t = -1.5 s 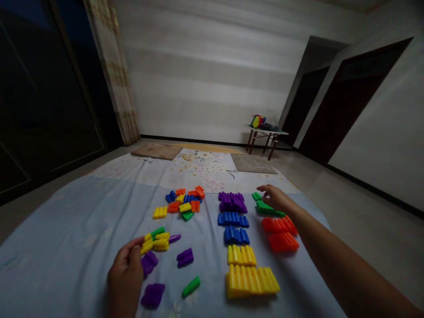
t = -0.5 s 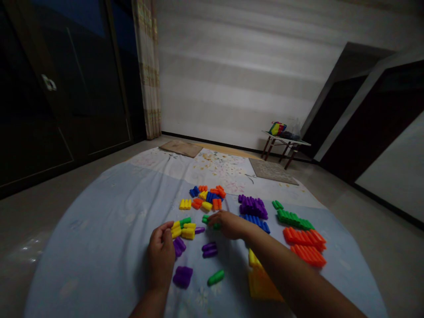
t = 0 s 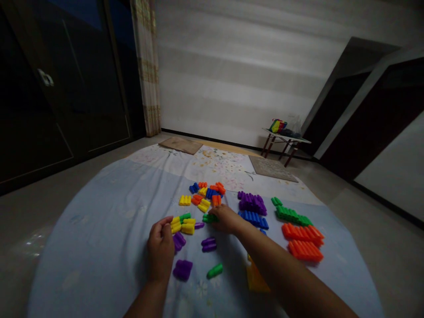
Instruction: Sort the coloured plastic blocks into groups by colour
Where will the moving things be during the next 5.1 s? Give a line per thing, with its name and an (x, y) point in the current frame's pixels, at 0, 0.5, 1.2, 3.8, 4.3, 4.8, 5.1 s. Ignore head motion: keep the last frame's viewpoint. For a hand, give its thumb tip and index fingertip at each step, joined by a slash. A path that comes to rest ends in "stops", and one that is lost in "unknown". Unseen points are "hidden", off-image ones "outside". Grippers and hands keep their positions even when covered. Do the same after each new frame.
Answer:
green plastic block: (185, 216) (186, 219) (204, 214) (203, 217) stops
yellow two-peg block: (176, 224) (176, 224) (176, 224) (279, 241) (265, 247) (269, 253) (269, 253)
right hand: (213, 225)/(208, 217) (194, 221)/(185, 217) (211, 217)/(202, 210) (288, 260)/(280, 236) (262, 256)/(256, 235) (292, 248)/(286, 243) (295, 257)/(289, 251)

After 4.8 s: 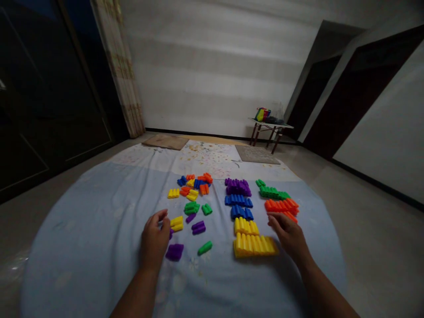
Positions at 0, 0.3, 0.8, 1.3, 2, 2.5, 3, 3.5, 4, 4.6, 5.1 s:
yellow two-peg block: (176, 223) (176, 223) (175, 221) (217, 209) hidden hidden hidden hidden hidden hidden hidden
yellow two-peg block: (192, 195) (192, 195) (192, 195) (192, 195) (192, 195) (192, 195) (192, 195) (189, 196) (186, 197) (162, 219) (196, 219)
right hand: (270, 219)/(266, 216) (273, 226)/(270, 223) (272, 221)/(267, 220) (272, 222)/(267, 221) (276, 223)/(269, 222) (275, 224)/(269, 223) (272, 228)/(266, 226) stops

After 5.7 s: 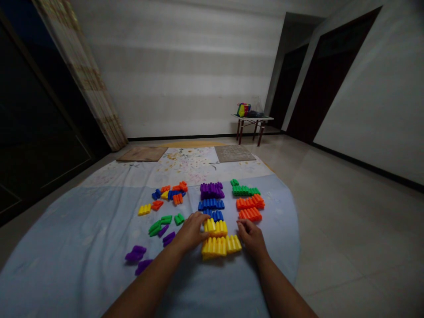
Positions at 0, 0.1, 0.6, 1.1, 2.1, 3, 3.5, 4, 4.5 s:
green plastic block: (155, 229) (155, 229) (155, 229) (156, 226) (150, 228) (228, 180) (233, 181) stops
left hand: (209, 234)/(211, 219) (212, 233)/(212, 219) (208, 231)/(208, 215) (160, 227)/(158, 224) (152, 230)/(151, 225) (227, 181)/(226, 178) (233, 180)/(231, 178) (183, 178)/(184, 176) (164, 197)/(166, 196)

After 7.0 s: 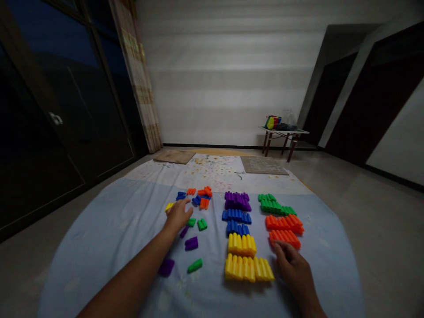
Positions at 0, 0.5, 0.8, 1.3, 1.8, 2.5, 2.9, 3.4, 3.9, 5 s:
yellow three-peg block: (170, 208) (173, 209) (169, 212) (210, 233) (235, 259) (239, 263) (244, 265) (235, 257) stops
purple plastic block: (162, 248) (162, 248) (162, 248) (162, 248) (162, 248) (162, 248) (162, 248) (162, 248) (162, 248) (171, 233)
left hand: (192, 208)/(192, 201) (170, 211)/(171, 206) (170, 214)/(168, 208) (211, 241)/(209, 225) (238, 276)/(242, 251) (240, 283)/(246, 256) (250, 281)/(255, 254) (182, 237)/(180, 229) (174, 238)/(169, 237) (175, 238)/(179, 222)

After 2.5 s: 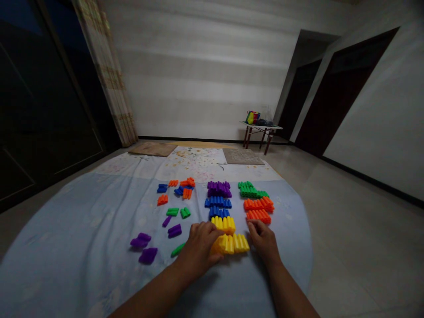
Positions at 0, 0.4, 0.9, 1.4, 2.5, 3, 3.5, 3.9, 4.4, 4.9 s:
purple plastic block: (140, 241) (140, 241) (140, 241) (140, 241) (152, 225) (150, 227) (193, 186) (212, 179) (202, 174) (210, 177)
left hand: (220, 258)/(225, 235) (229, 256)/(233, 232) (164, 227)/(161, 220) (155, 230)/(149, 230) (156, 230)/(160, 214) (144, 235)/(157, 224) (197, 192)/(193, 187) (217, 182)/(211, 177) (208, 176)/(202, 174) (217, 179)/(212, 179)

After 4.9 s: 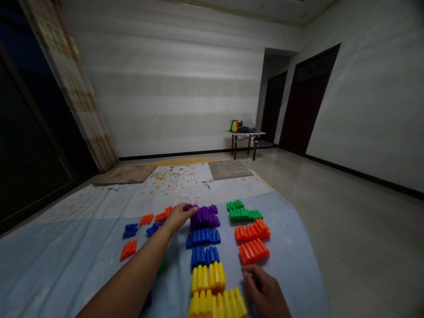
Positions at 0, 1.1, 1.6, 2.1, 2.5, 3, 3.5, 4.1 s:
orange two-peg block: (129, 250) (129, 250) (129, 250) (129, 250) (129, 250) (127, 249) (134, 255) (142, 244)
left hand: (200, 209)/(196, 208) (197, 206)/(195, 201) (202, 204)/(199, 204) (191, 202)/(190, 204) (136, 222)/(139, 220) (139, 245)/(136, 245) (133, 259)/(139, 246) (147, 248)/(145, 232)

